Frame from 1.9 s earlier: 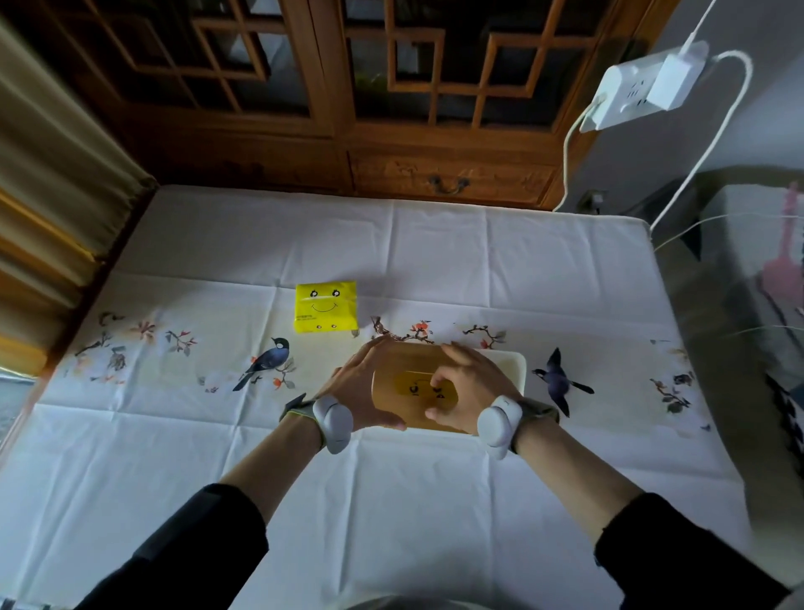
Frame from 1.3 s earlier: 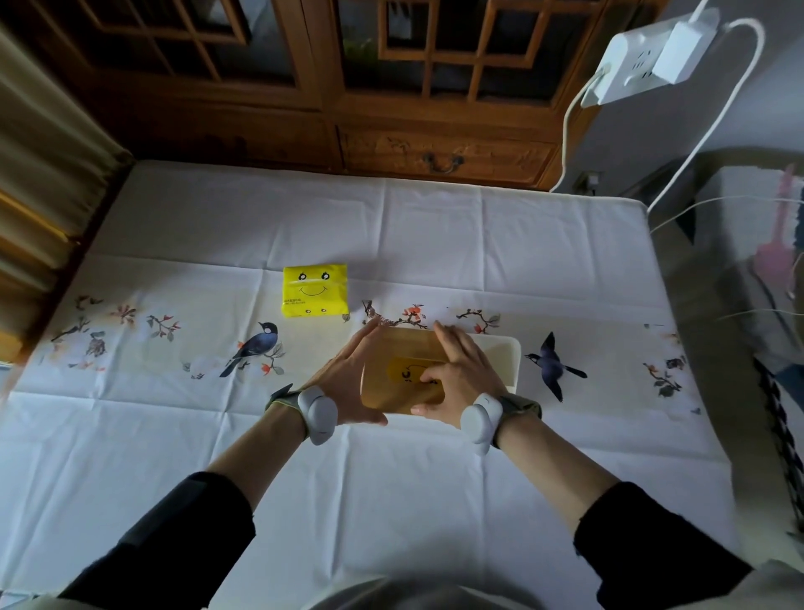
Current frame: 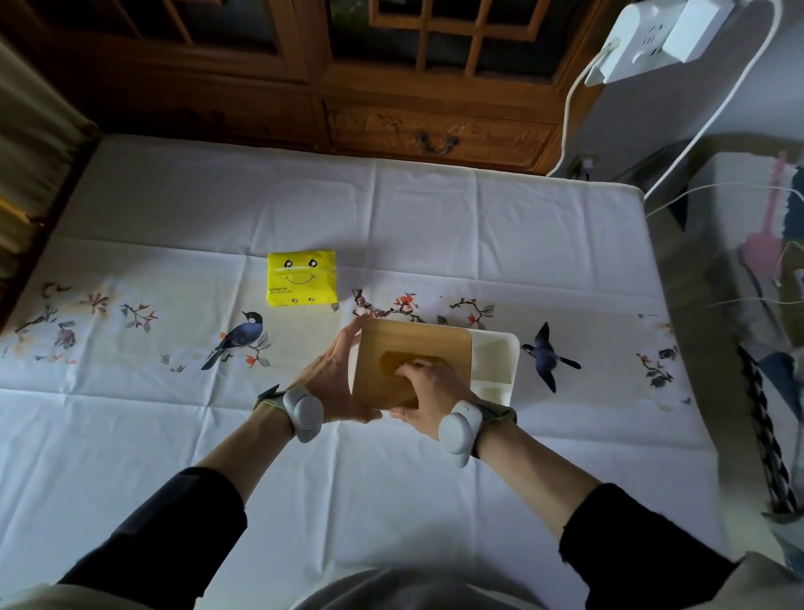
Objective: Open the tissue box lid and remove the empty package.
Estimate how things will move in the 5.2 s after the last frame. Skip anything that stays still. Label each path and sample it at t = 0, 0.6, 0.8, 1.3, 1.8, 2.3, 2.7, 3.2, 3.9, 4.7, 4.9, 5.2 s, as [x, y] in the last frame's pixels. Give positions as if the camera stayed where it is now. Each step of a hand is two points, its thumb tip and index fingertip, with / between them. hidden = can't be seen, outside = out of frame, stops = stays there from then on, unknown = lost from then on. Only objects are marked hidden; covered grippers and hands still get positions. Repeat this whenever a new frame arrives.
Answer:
wooden tissue box lid with slot: [412, 365] [414, 370] [413, 370] [415, 361] [495, 336] [566, 355] [559, 378] [553, 384] [547, 393] stops
empty yellow tissue wrapper: [397, 362] [397, 362] [397, 362] [397, 362] [397, 362] [397, 362] [397, 362] [397, 362] [397, 362] [411, 379] [411, 377] [417, 375]
right hand: [389, 409]/[394, 371] [386, 415]/[397, 381] [387, 411]/[397, 380] [372, 396]/[388, 363] [450, 379]/[468, 349] [545, 373]/[548, 369] [538, 402]/[543, 392] [531, 409]/[531, 391] [545, 347]/[546, 342] [420, 395]/[417, 373] [422, 392]/[418, 372] [424, 375]/[423, 374]

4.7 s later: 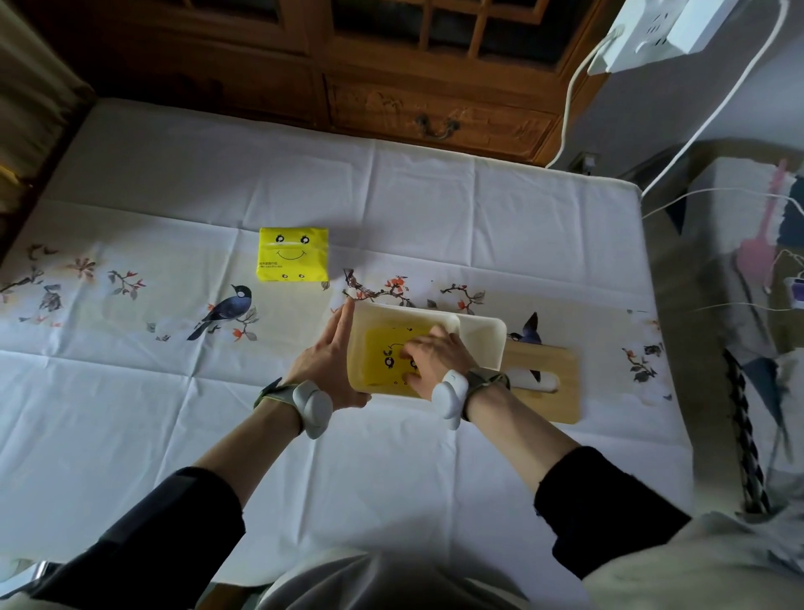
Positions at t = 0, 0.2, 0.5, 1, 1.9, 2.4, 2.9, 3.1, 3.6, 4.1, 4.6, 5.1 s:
empty yellow tissue wrapper: [396, 356] [397, 353] [402, 349] [417, 337] [703, 460] [803, 609] outside outside outside outside outside [636, 609]
left hand: [368, 392]/[348, 297] [370, 394]/[348, 295] [380, 396]/[350, 300] [373, 325]/[367, 316] [558, 451]/[562, 441] [636, 555]/[639, 550] [661, 589]/[663, 584] [661, 584]/[662, 584] [672, 599]/[682, 606] outside outside outside
right hand: [405, 373]/[403, 352] [407, 370]/[404, 351] [410, 353]/[409, 352] [424, 347]/[430, 346] [701, 472]/[702, 470] outside/[794, 605] outside outside outside outside outside outside

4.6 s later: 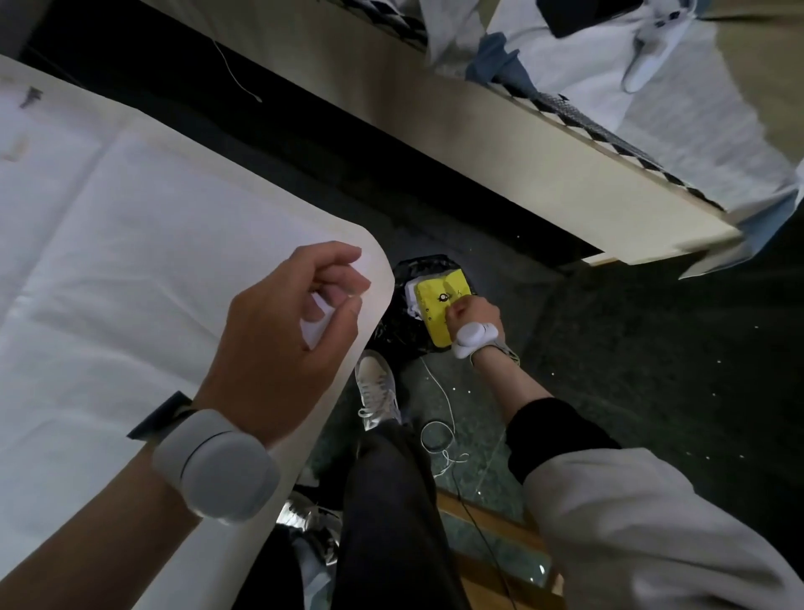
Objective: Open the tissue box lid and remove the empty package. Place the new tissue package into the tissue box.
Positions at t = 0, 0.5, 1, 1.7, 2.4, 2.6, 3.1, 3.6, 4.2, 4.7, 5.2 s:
empty yellow tissue wrapper: [443, 306] [419, 295] [419, 295] hidden hidden hidden hidden hidden hidden hidden hidden
left hand: [354, 298]/[359, 259] [350, 304]/[366, 269] [144, 251]/[134, 213] unknown
right hand: [458, 316]/[452, 329] [451, 315]/[457, 315] [423, 189]/[419, 190] unknown

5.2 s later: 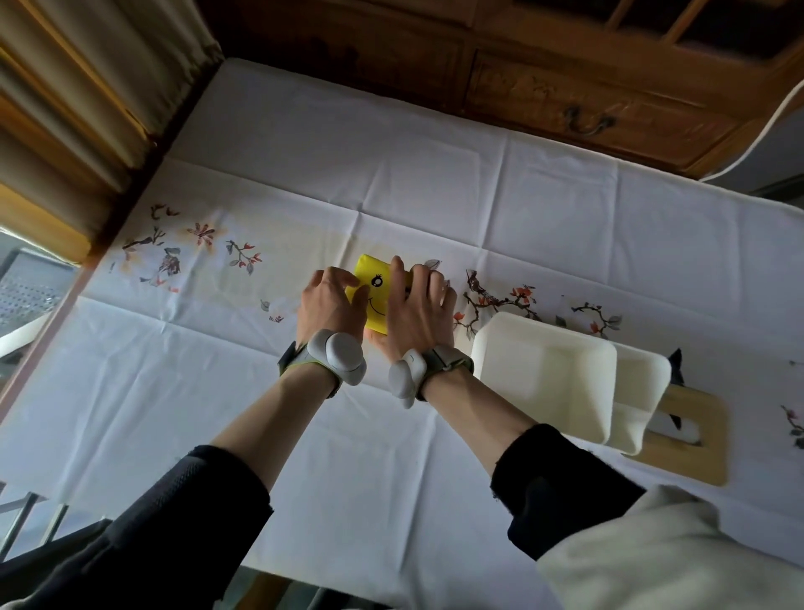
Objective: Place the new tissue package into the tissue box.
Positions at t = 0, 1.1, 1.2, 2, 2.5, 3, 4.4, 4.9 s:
full yellow smiley tissue pack: [379, 296] [396, 306] [396, 304] [385, 303] [398, 297] [423, 295] [550, 344] [541, 347]
left hand: [362, 285]/[358, 283] [414, 327]/[413, 322] [413, 325]/[412, 324] [390, 293]/[390, 304] [395, 294]/[389, 295] [421, 291]/[410, 289] [574, 347]/[560, 341] [568, 362]/[562, 355]
right hand: [372, 328]/[403, 266] [384, 334]/[410, 272] [381, 336]/[407, 281] [397, 309]/[399, 303] [453, 300]/[457, 298] [481, 324]/[485, 326] [607, 369]/[616, 341] [556, 405]/[596, 328]

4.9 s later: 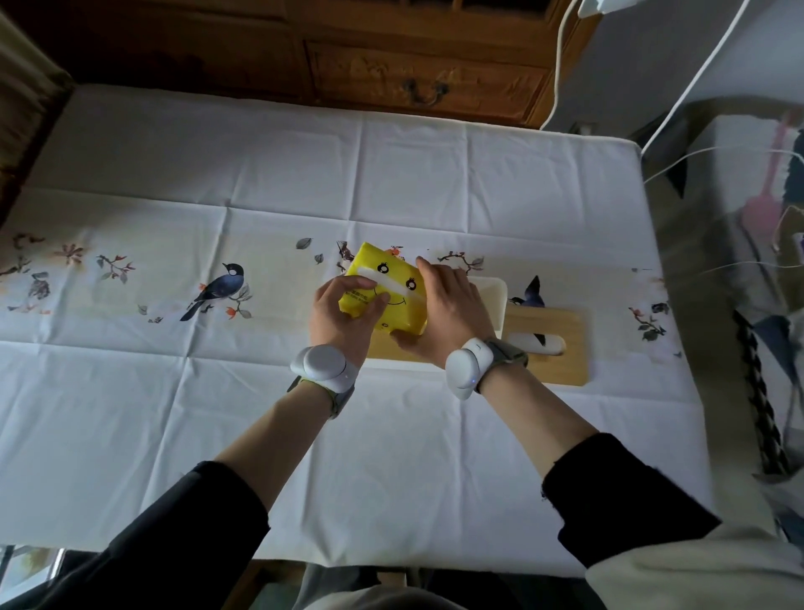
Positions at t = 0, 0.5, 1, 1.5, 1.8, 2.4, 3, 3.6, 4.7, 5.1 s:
full yellow smiley tissue pack: [386, 291] [394, 301] [397, 317] [395, 326] [396, 326] [393, 314] [365, 293] [369, 313] [365, 305] [368, 302]
left hand: [388, 293]/[377, 285] [363, 300]/[359, 274] [376, 289]/[367, 294] [375, 294]/[373, 303] [372, 295]/[371, 300] [357, 308]/[358, 288] [306, 255]/[373, 257] [326, 268]/[373, 274] [338, 250]/[353, 267] [334, 252]/[361, 265]
right hand: [396, 336]/[418, 261] [416, 339]/[419, 275] [426, 344]/[416, 302] [422, 326]/[412, 295] [418, 326]/[410, 291] [417, 347]/[410, 292] [372, 341]/[392, 274] [389, 308]/[389, 307] [391, 301]/[402, 301] [400, 278]/[399, 279]

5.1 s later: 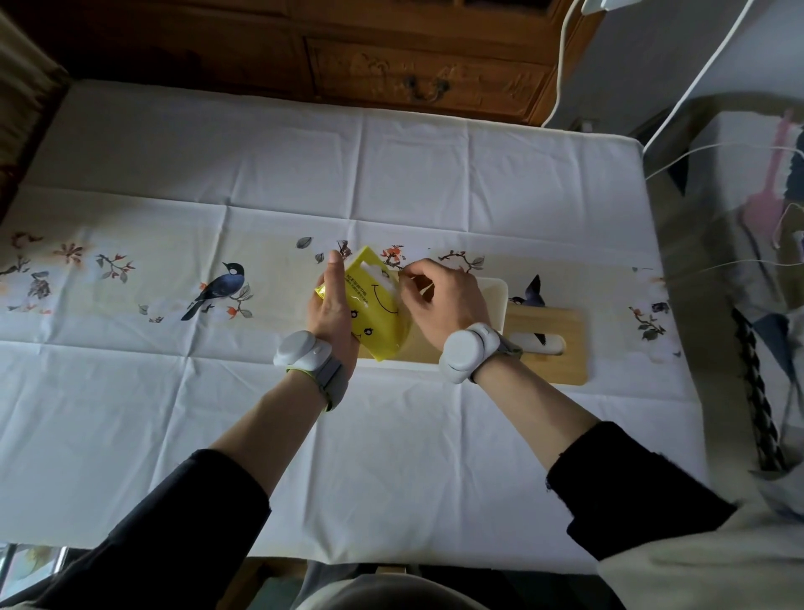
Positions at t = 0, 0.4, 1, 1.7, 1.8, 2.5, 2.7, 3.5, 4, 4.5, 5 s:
full yellow smiley tissue pack: [369, 303] [368, 305] [364, 304] [364, 308] [364, 308] [370, 309] [370, 308] [376, 296] [391, 303] [389, 314] [388, 328]
left hand: [336, 254]/[362, 266] [338, 256]/[359, 271] [335, 251]/[353, 263] [326, 255]/[350, 275] [327, 253]/[351, 273] [331, 254]/[351, 269] [332, 252]/[350, 269] [335, 246]/[362, 256] [347, 260]/[353, 248] [338, 263]/[354, 258] [328, 291]/[338, 284]
right hand: [401, 280]/[400, 280] [387, 291]/[390, 293] [398, 288]/[404, 289] [403, 285]/[419, 303] [410, 280]/[428, 302] [438, 257]/[442, 285] [441, 252]/[443, 277] [383, 324]/[431, 232] [414, 336]/[413, 253] [412, 348]/[403, 287] [420, 335]/[404, 299]

